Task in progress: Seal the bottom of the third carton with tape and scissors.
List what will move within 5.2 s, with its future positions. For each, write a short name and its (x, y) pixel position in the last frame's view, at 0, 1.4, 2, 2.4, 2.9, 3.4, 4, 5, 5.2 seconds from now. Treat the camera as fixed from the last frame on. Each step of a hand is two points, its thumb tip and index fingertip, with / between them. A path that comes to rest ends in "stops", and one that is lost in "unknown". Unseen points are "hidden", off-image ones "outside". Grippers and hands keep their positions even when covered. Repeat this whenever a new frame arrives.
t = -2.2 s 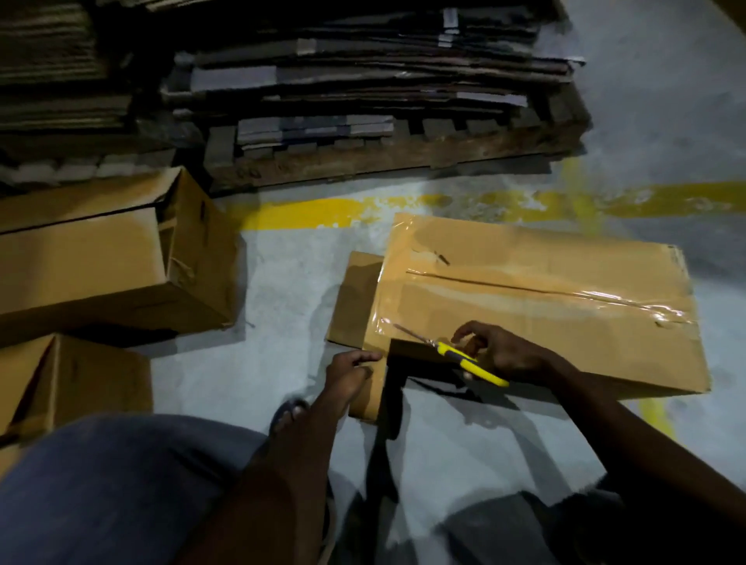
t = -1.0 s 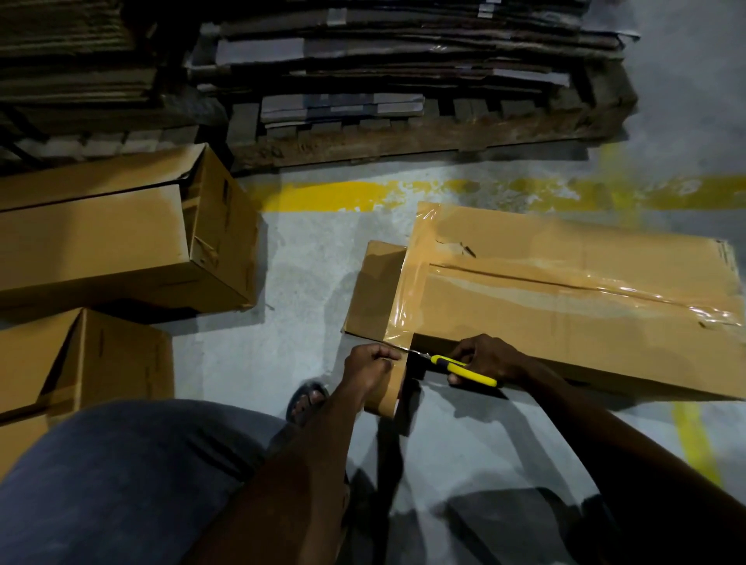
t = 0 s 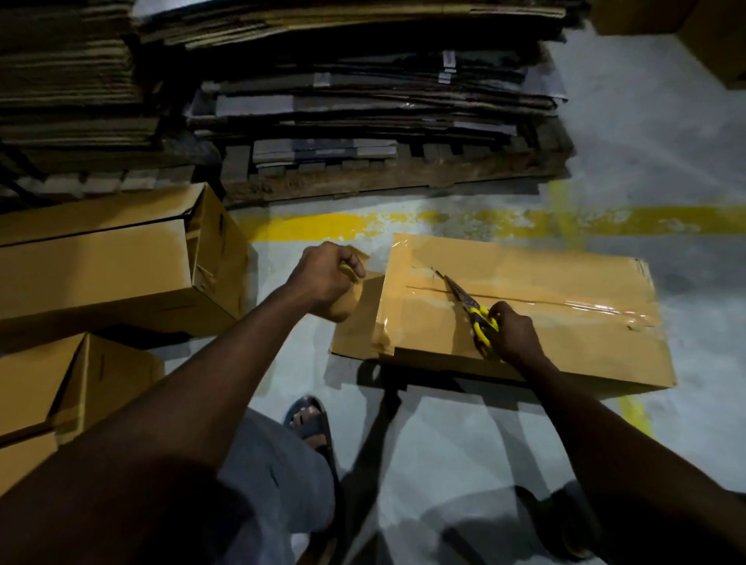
long taped cardboard carton: (521, 312) (506, 303) (502, 298) (505, 298) (500, 298) (499, 298) (487, 292) (492, 298) (494, 301)
yellow-handled scissors: (472, 310) (500, 327) stops
brown tape roll: (343, 294) (339, 276) (329, 274) (341, 251) (346, 252) (345, 252) (333, 255) (341, 258) (341, 260)
left hand: (331, 281)/(359, 274) (335, 254)/(359, 245) (324, 253)/(347, 240) (332, 237)/(349, 219) (335, 236)/(354, 219) (333, 237)/(352, 216) (325, 240)/(344, 220) (336, 240)/(358, 222) (336, 240)/(357, 222)
right hand: (477, 323)/(490, 320) (382, 354)/(398, 325) (381, 329)/(395, 310) (402, 237)/(410, 240) (394, 243)/(409, 238) (390, 256)/(403, 234) (390, 302)/(391, 284) (377, 355)/(382, 344) (376, 357)/(380, 352)

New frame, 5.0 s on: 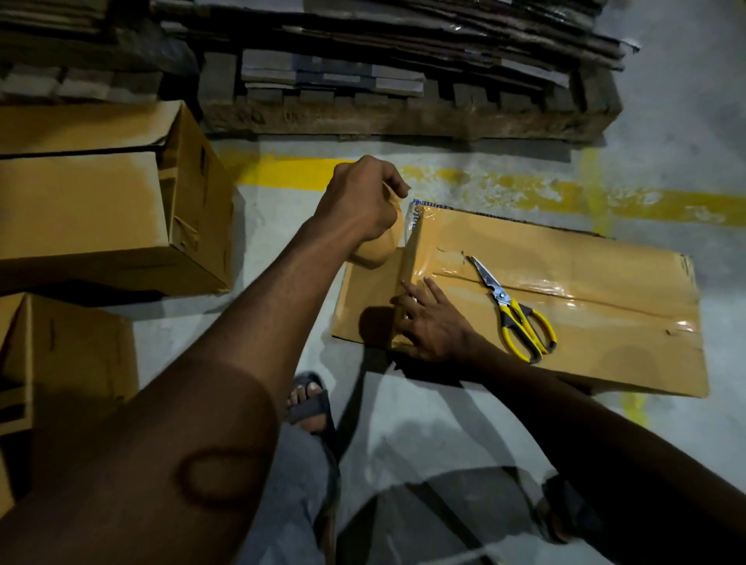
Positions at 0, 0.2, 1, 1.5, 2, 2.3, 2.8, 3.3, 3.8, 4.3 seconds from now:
long taped cardboard carton: (550, 298) (550, 300) (556, 300) (551, 298) (553, 300) (554, 298) (550, 304) (535, 307) (468, 306) (436, 290)
brown tape roll: (380, 235) (380, 238) (373, 239) (359, 240) (390, 260) (399, 251) (447, 261) (473, 264) (467, 266) (592, 274)
left hand: (375, 211)/(408, 190) (377, 212)/(406, 189) (367, 208)/(396, 187) (351, 215)/(376, 187) (385, 238)/(410, 211) (395, 229)/(411, 199) (453, 235)/(470, 204) (479, 246)/(493, 217) (474, 245)/(486, 217) (584, 257)/(580, 230)
right hand: (397, 344)/(400, 329) (394, 344)/(396, 336) (395, 331)/(389, 302) (422, 231)/(440, 211) (412, 224)/(421, 223) (426, 217)/(431, 217) (536, 291)/(546, 292) (631, 299)/(662, 293) (579, 301)/(606, 294) (626, 261)/(602, 277)

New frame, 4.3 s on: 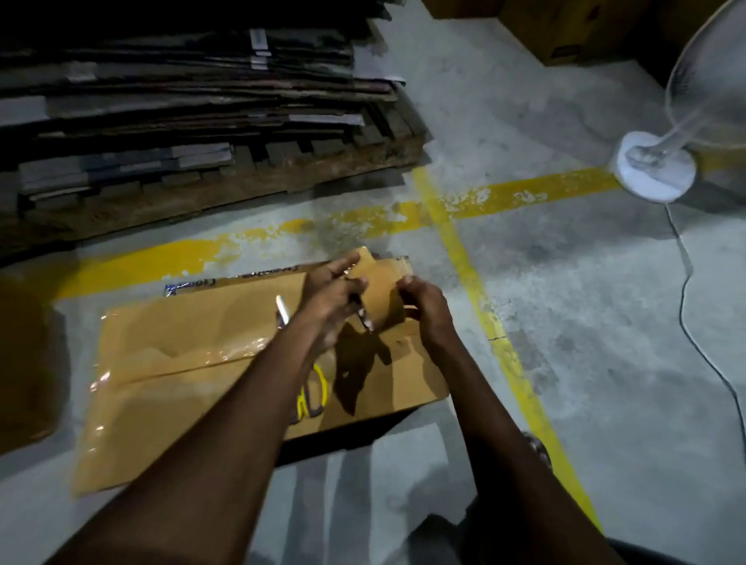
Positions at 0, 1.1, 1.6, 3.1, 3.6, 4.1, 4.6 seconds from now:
brown tape roll: (381, 297) (465, 255) (456, 257) (491, 403) (478, 422) (470, 421) (488, 434)
left hand: (365, 284)/(360, 258) (387, 266)/(398, 247) (387, 265)/(396, 246) (388, 263)/(382, 263) (390, 261)/(385, 260) (390, 263)/(389, 245) (416, 364)/(416, 324)
right hand: (400, 276)/(393, 296) (446, 264)/(444, 286) (444, 263)/(442, 286) (471, 384)/(487, 420) (453, 397)/(469, 434) (446, 400)/(462, 425) (468, 400)/(474, 393)

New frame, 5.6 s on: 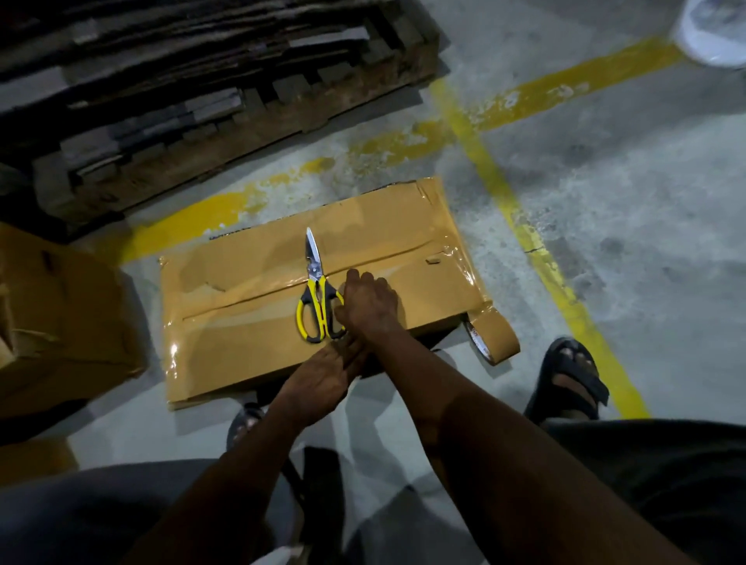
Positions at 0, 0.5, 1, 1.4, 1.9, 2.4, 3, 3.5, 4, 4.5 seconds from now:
long taped cardboard carton: (317, 291) (318, 291) (321, 255) (322, 228) stops
yellow-handled scissors: (317, 287) (327, 282) (376, 255) (424, 235) (415, 259) (496, 265) (535, 352) (513, 347) (496, 335) (497, 338)
brown tape roll: (493, 337) (493, 337) (493, 337) (493, 337) (478, 328) (468, 359) (500, 375) (495, 378) (489, 376) (487, 377)
left hand: (348, 372)/(371, 344) (288, 389)/(312, 349) (275, 316)/(306, 280) (347, 307)/(340, 268) (461, 342)/(433, 324) (448, 349)/(433, 332) (446, 351)/(450, 343) stops
right hand: (336, 302)/(354, 280) (347, 298)/(359, 277) (382, 274)/(399, 258) (426, 243)/(439, 239) (422, 269)/(432, 255) (488, 281)/(496, 270) (543, 378)/(522, 354) (514, 373)/(505, 350) (497, 354)/(487, 335) (496, 360)/(486, 342)

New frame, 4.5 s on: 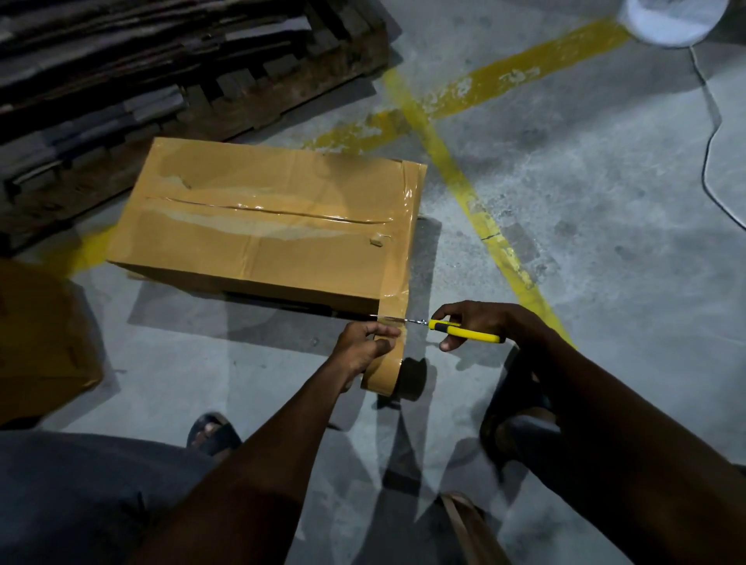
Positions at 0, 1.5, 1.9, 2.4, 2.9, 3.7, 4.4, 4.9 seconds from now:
long taped cardboard carton: (270, 227) (270, 227) (270, 227) (270, 227) (270, 227) (270, 227) (258, 217) (260, 220)
yellow-handled scissors: (443, 327) (452, 257) (353, 215) (352, 221) stops
brown tape roll: (382, 368) (248, 351) (129, 272) (168, 258) (202, 250) (246, 241) (239, 210) (251, 181)
left hand: (390, 343)/(399, 333) (308, 281)/(331, 263) (234, 246)/(257, 233) (271, 237)/(296, 221) (277, 239)/(304, 223) (303, 236)/(332, 219) (282, 237)/(308, 220) (280, 234)/(305, 216)
right hand: (442, 349)/(434, 331) (454, 283)/(463, 267) (351, 224)/(357, 226) (374, 302)/(364, 305) (394, 307)/(378, 301) (417, 322)/(404, 313) (403, 217)/(424, 209) (398, 181)/(428, 183)

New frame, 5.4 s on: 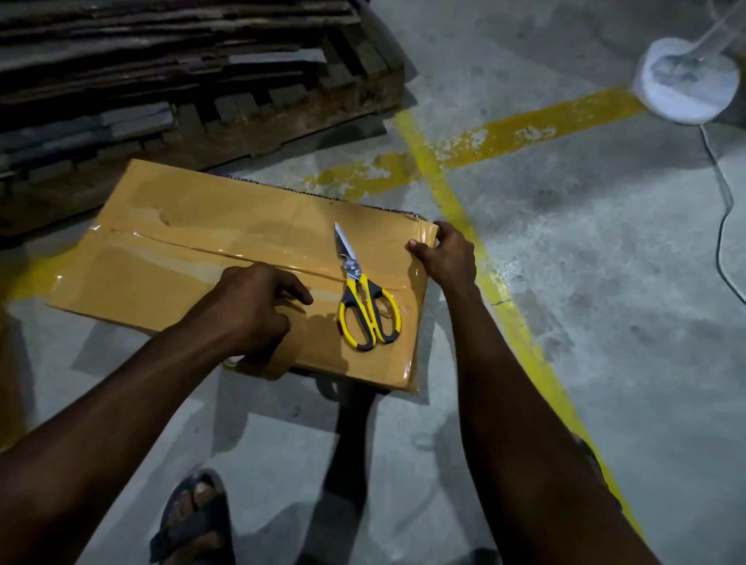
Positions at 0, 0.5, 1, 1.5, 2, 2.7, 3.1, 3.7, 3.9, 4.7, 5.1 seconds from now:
long taped cardboard carton: (247, 270) (244, 273) (238, 271) (232, 282) stops
yellow-handled scissors: (360, 288) (360, 288) (360, 288) (360, 288) (360, 288) (360, 288) (357, 283) (388, 281) (397, 297) (395, 311) (388, 315)
brown tape roll: (265, 350) (274, 354) (261, 349) (247, 362) (248, 360) (254, 358) (283, 316) (291, 335) (305, 345) (314, 344) (306, 344)
left hand: (277, 315)/(310, 292) (285, 320)/(319, 296) (278, 325)/(313, 301) (270, 338)/(304, 309) (270, 334)/(302, 303) (279, 333)/(307, 299) (294, 295)/(299, 235) (294, 305)/(307, 238) (304, 323)/(322, 258) (314, 337)/(334, 280) (302, 343)/(320, 290)
right hand: (408, 240)/(426, 232) (407, 248)/(430, 222) (403, 281)/(420, 252) (381, 410)/(404, 390) (416, 383)/(418, 383) (396, 361)/(418, 371) (355, 312)/(394, 287) (384, 307)/(402, 277) (403, 337)/(398, 289) (425, 356)/(394, 308) (420, 358)/(388, 308)

